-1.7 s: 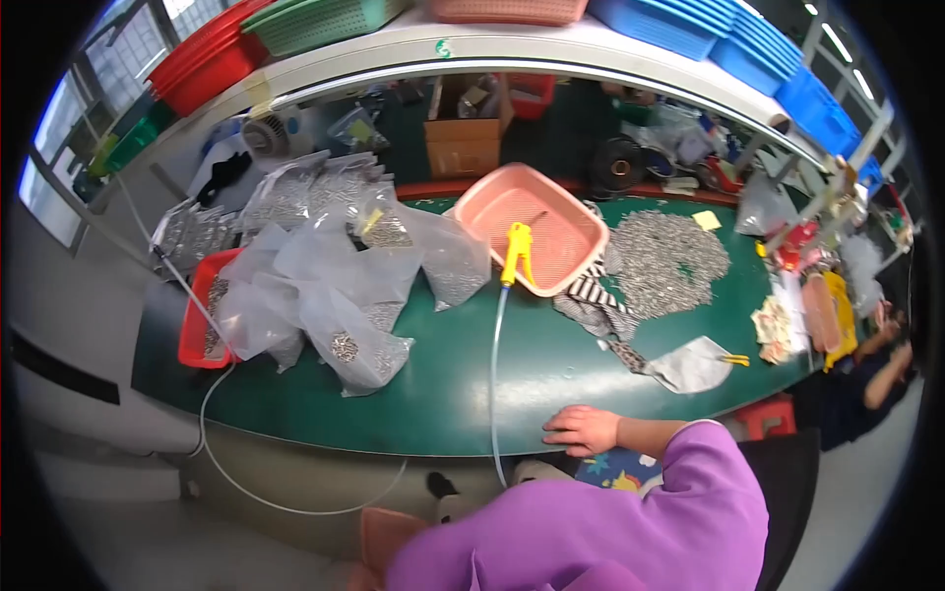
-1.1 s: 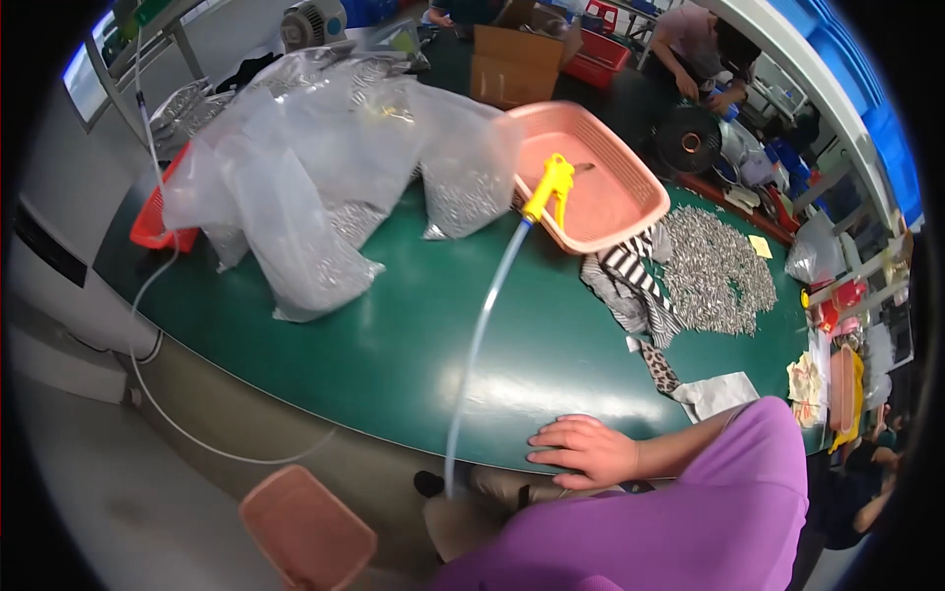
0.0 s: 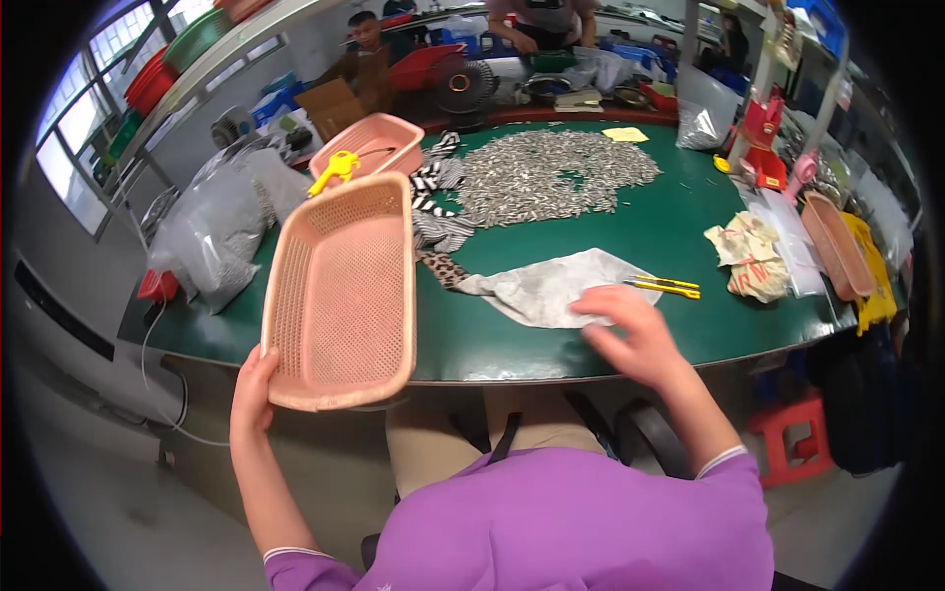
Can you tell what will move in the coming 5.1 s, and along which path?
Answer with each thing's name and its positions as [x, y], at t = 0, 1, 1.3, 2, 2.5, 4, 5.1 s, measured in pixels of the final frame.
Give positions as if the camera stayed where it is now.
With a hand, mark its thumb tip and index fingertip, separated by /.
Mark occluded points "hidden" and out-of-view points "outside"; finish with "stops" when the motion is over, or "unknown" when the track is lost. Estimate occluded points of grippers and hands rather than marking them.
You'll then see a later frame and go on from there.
yellow utility knife: [664, 287] [647, 264] [634, 212] [579, 206] [596, 208] hidden hidden
light grey cloth: [554, 290] [578, 279] [582, 257] [570, 241] stops
small metal cylinder: hidden hidden hidden hidden [573, 211] [545, 240] [545, 242]
left hand: [273, 348]/[281, 337] [575, 316]/[581, 293] [568, 273]/[571, 260] [553, 248]/[562, 244] [545, 242]/[552, 240] [545, 247]/[544, 239] [545, 246]/[543, 239]
right hand: [591, 331]/[578, 308] [643, 275]/[649, 262] [621, 218]/[629, 222] [578, 219]/[580, 209] [577, 218]/[576, 210] [572, 245]/[563, 223] [569, 249]/[559, 229]

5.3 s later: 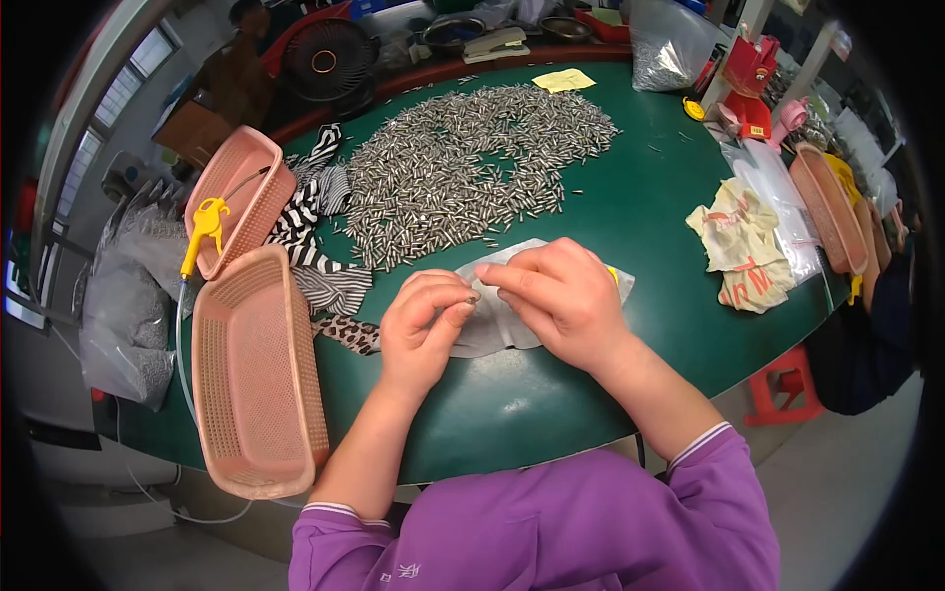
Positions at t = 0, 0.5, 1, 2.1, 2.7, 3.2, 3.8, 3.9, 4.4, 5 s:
yellow utility knife: [591, 273] hidden hidden hidden hidden hidden hidden hidden [559, 277] [545, 298]
right hand: [509, 295]/[488, 273] [501, 310]/[479, 288] [501, 309]/[478, 285] [493, 307]/[476, 287] [500, 307]/[477, 287] [497, 314]/[475, 295] [502, 307]/[478, 287] [497, 311]/[476, 292] [508, 296]/[485, 279] [496, 315]/[474, 296]

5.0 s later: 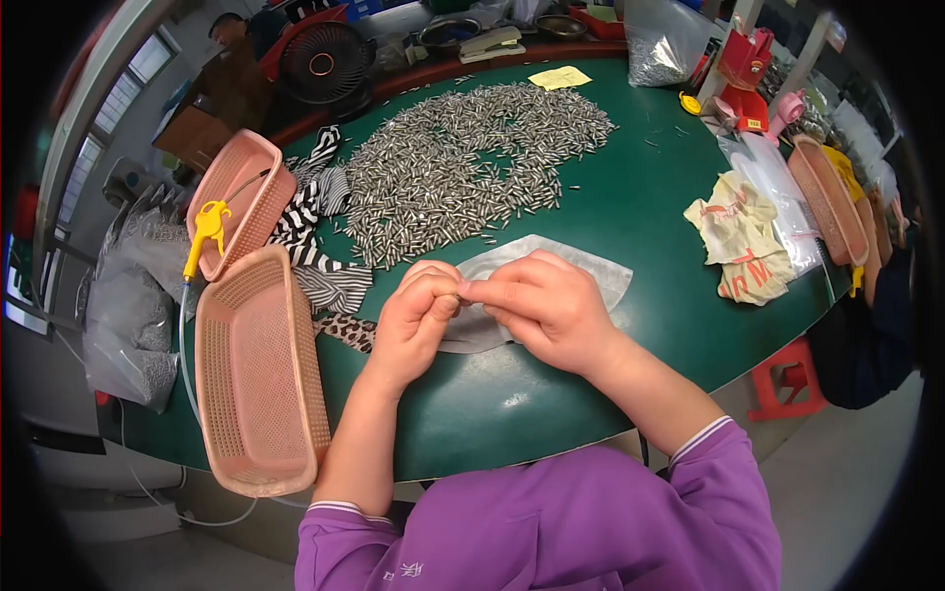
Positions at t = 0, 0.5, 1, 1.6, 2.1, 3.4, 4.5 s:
yellow utility knife: [543, 292] [532, 310] [516, 325] [532, 245] [517, 216] hidden hidden
small metal cylinder: hidden hidden hidden hidden [488, 219] [461, 290] [461, 290]
left hand: [462, 295]/[460, 305] [469, 304]/[469, 303] [462, 299]/[463, 295] [422, 261]/[441, 263] [447, 265]/[454, 262] [454, 291]/[452, 281] [453, 292]/[450, 285]
right hand: [495, 310]/[472, 291] [509, 309]/[489, 286] [509, 306]/[474, 282] [512, 250]/[505, 239] [498, 231]/[492, 218] [490, 299]/[475, 282] [489, 299]/[470, 280]

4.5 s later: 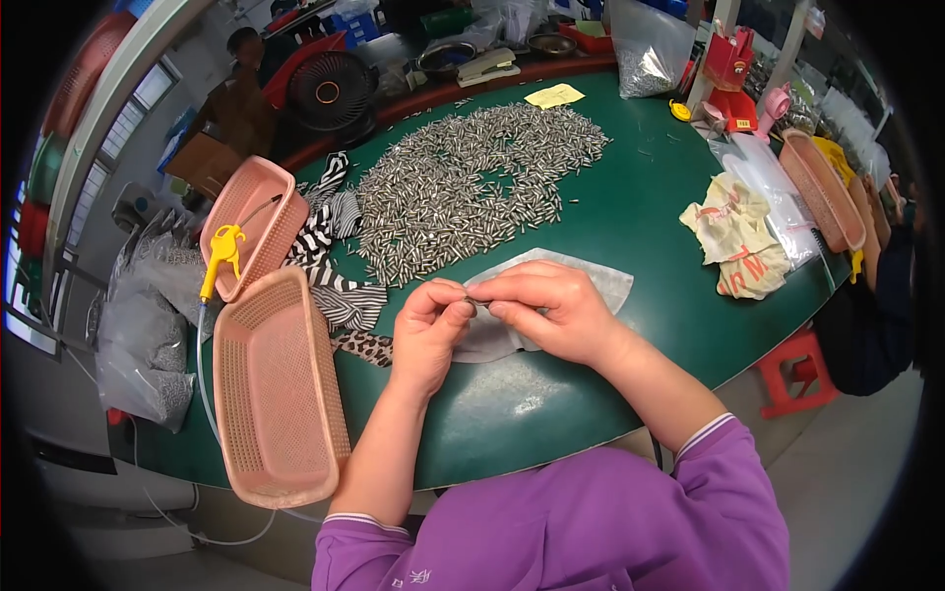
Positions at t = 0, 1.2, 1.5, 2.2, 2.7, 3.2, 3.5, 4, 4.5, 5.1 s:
left hand: [464, 304]/[461, 298] [472, 310]/[473, 306] [463, 305]/[460, 298] [470, 306]/[474, 306] [458, 298]/[467, 307] [457, 301]/[469, 318] [455, 300]/[467, 314] [457, 300]/[467, 311] [458, 300]/[469, 314] [462, 302]/[466, 301]

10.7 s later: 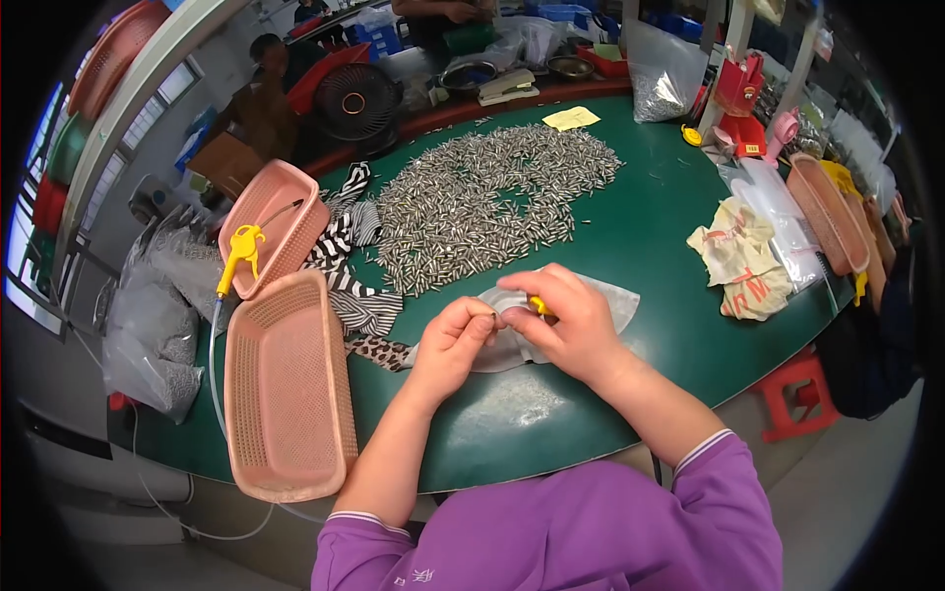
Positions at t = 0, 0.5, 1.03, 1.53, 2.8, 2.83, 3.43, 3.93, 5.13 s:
yellow utility knife: [540, 306] [526, 330] [544, 301] [542, 312] [531, 253] [529, 251] [548, 285] [555, 296] hidden
small metal cylinder: [492, 316] [482, 313] [474, 306] [476, 309] hidden hidden hidden hidden hidden
small metal cylinder: hidden hidden hidden hidden hidden hidden [505, 302] [500, 314] [495, 319]
left hand: [489, 317]/[493, 327] [475, 306]/[482, 315] [479, 314]/[476, 303] [481, 313]/[480, 301] [435, 281]/[451, 281] [436, 281]/[453, 281] [496, 304]/[499, 294] [496, 320]/[498, 312] [492, 321]/[492, 320]
right hand: [519, 308]/[510, 285] [516, 328]/[490, 296] [521, 302]/[519, 291] [516, 313]/[513, 298] [509, 262]/[505, 246] [508, 263]/[507, 247] [513, 299]/[504, 288] [531, 307]/[513, 280] [520, 326]/[509, 312]

